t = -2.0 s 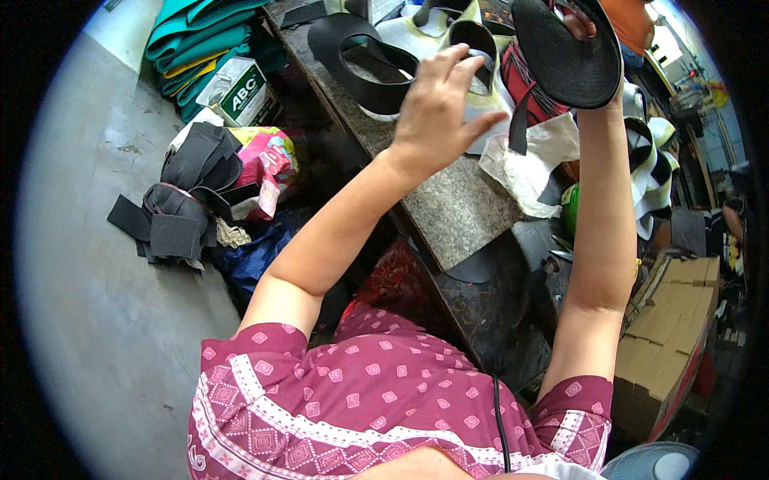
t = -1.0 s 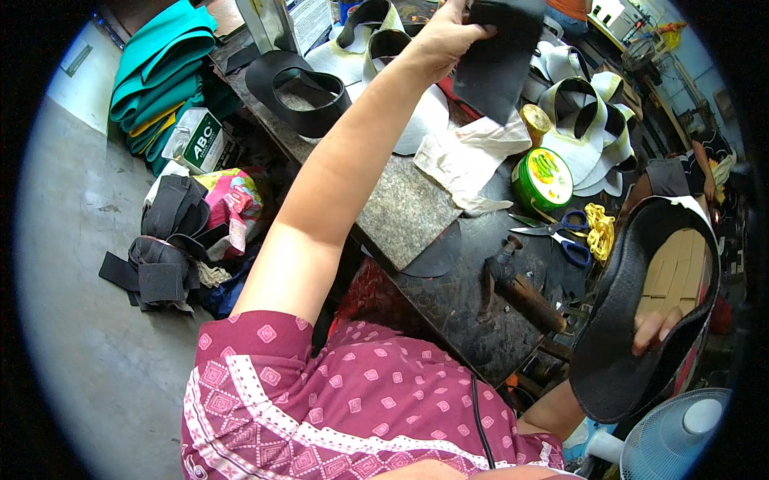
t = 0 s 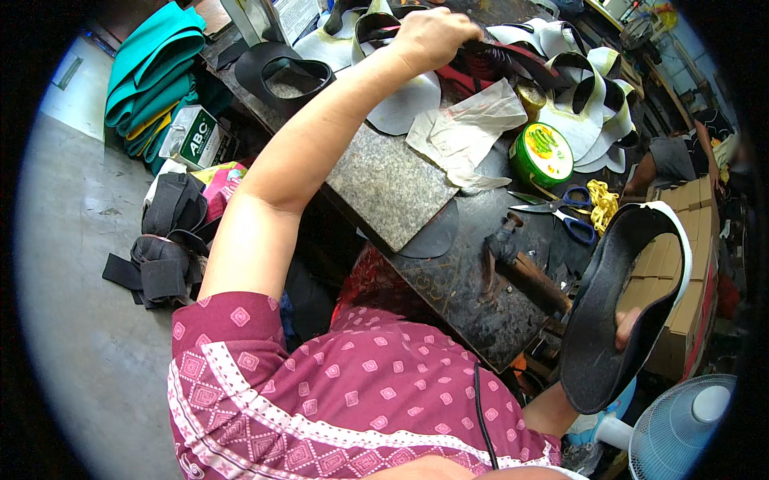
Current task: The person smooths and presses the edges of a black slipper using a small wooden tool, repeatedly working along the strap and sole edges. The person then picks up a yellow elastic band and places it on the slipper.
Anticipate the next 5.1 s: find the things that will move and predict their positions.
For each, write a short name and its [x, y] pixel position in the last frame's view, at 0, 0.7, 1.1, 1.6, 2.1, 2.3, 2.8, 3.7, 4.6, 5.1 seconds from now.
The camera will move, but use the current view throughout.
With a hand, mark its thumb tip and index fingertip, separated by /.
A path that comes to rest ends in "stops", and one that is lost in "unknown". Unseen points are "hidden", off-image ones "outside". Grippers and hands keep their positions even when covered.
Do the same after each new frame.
white shoe upper with black lining: [613, 306] [609, 304] [604, 312] [601, 311] [598, 307] [596, 286] [590, 288] [587, 301] [455, 210] [467, 240]
flat dark grey leather piece: [511, 60] [498, 66] [504, 67] [498, 66] [424, 56] stops
crumpled white cloth: [464, 134] [464, 134] [464, 134] [464, 134] [464, 134] [480, 122] [482, 151] [506, 57] hidden hidden
left hand: [462, 37]/[475, 33] [455, 58]/[483, 36] [461, 61]/[500, 32] [482, 97]/[487, 34] [489, 76]/[472, 3] [482, 93]/[459, 74] [483, 125]/[491, 113] [508, 63]/[490, 32] [387, 178]/[441, 144] [412, 266]/[455, 224]
right hand: [633, 344]/[621, 345] [634, 337]/[620, 339] [630, 342]/[622, 328] [627, 348]/[629, 314] [620, 343]/[626, 305] [617, 323]/[623, 289] [615, 318]/[607, 296] [612, 336]/[605, 311] [481, 259]/[479, 239] [524, 255]/[518, 240]

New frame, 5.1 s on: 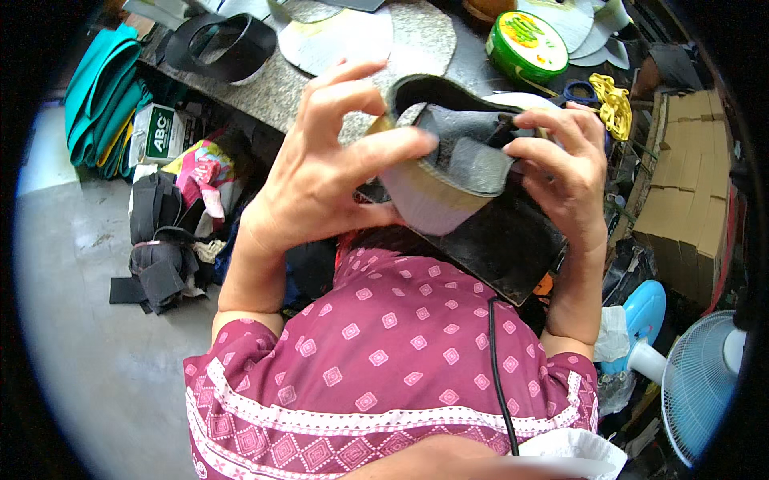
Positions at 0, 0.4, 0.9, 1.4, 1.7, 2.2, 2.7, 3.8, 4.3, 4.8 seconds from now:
white shoe upper with black lining: [451, 156] [351, 38] [401, 59] stops
long yellow elastic band: [612, 106] [612, 106] [612, 106] [612, 106] [612, 106] [613, 108] [643, 147] [645, 261] [614, 204] [602, 225]
left hand: [388, 198]/[419, 138] [354, 111]/[259, 75] [474, 174]/[499, 126] [511, 201]/[528, 161] [510, 198]/[519, 160] [511, 195]/[520, 161] [518, 181]/[522, 149] [701, 178]/[693, 212] [530, 228]/[519, 227] [503, 215]/[492, 208]
right hand: [524, 164]/[512, 146] [541, 171]/[540, 143] [600, 144]/[601, 128] [588, 164]/[600, 144] [539, 150]/[543, 131] [603, 182]/[595, 177] [661, 192]/[648, 181] [632, 282]/[612, 257] [723, 214]/[712, 187] [527, 207]/[530, 185]

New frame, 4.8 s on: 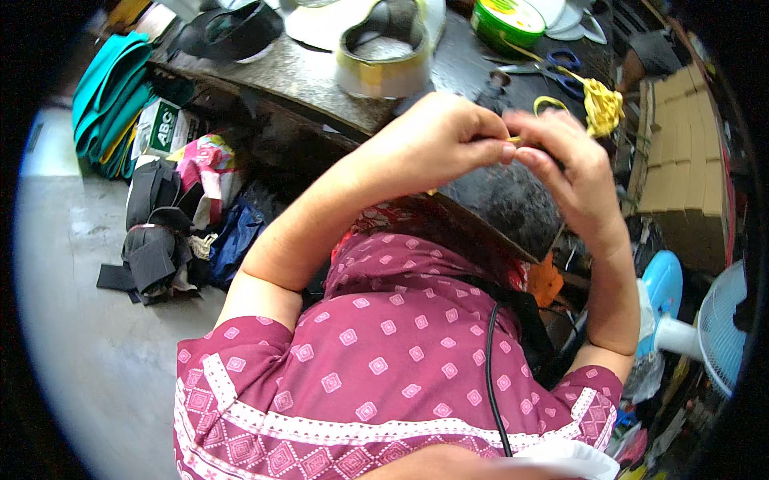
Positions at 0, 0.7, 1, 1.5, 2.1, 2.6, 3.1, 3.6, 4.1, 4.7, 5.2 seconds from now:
white shoe upper with black lining: [387, 46] [387, 46] [387, 46] [387, 46] [387, 46] [400, 32] [391, 35] [395, 35] [375, 60] [355, 93] [358, 93]
long yellow elastic band: [600, 108] [592, 104] [590, 100] [608, 103] [610, 98] [619, 106] [626, 105] [628, 107] [623, 103] [603, 112] [609, 112]
left hand: [506, 150]/[494, 153] [400, 113]/[397, 108] [378, 105]/[376, 98] [365, 75]/[365, 75] [352, 58]/[337, 33] [378, 82]/[381, 65] [377, 85]/[370, 67] [403, 83]/[394, 60] [345, 118]/[355, 97] [344, 164]/[349, 132] [360, 155]/[357, 122]
right hand: [528, 144]/[527, 123] [425, 115]/[425, 97] [408, 110]/[412, 100] [404, 72]/[414, 69] [412, 66]/[422, 66] [422, 77]/[430, 72] [421, 73]/[428, 64] [423, 72]/[427, 64] [400, 93]/[406, 78] [385, 88]/[384, 76] [382, 99]/[378, 87]

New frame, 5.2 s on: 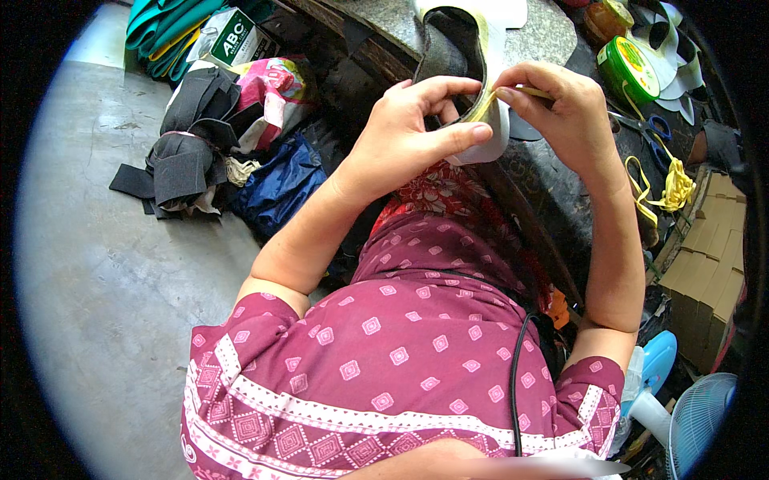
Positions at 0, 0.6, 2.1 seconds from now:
white shoe upper with black lining: [469, 74] [530, 85] [504, 112]
left hand: [475, 133]/[475, 102] [514, 128]/[526, 89] [504, 141]/[504, 113]
right hand: [506, 94]/[506, 81] [552, 115]/[564, 108] [514, 121]/[518, 108]

